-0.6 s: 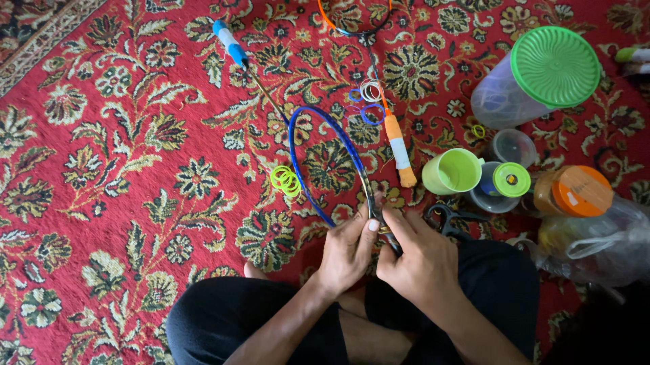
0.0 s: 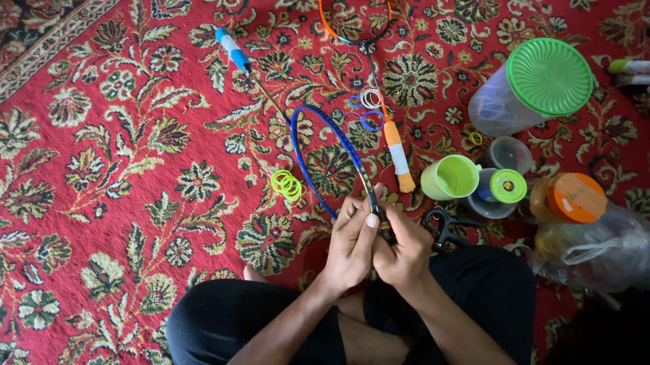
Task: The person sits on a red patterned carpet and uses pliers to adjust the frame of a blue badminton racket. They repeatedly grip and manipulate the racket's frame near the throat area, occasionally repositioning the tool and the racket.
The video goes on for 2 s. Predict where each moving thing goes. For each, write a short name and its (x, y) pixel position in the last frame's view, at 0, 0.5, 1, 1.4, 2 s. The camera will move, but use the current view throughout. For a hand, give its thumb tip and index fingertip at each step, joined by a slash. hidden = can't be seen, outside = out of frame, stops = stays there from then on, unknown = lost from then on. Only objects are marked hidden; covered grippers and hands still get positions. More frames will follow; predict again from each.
blue badminton racket: (294, 124) (291, 126) (290, 129) (288, 126) (281, 125)
left hand: (369, 217)/(378, 187) (370, 219)/(374, 188) (373, 219)/(377, 189) (367, 218)/(376, 188) (362, 227)/(365, 203)
right hand: (378, 213)/(368, 209) (386, 233)/(379, 203) (385, 230)/(378, 210) (375, 211)/(365, 205) (393, 230)/(393, 207)

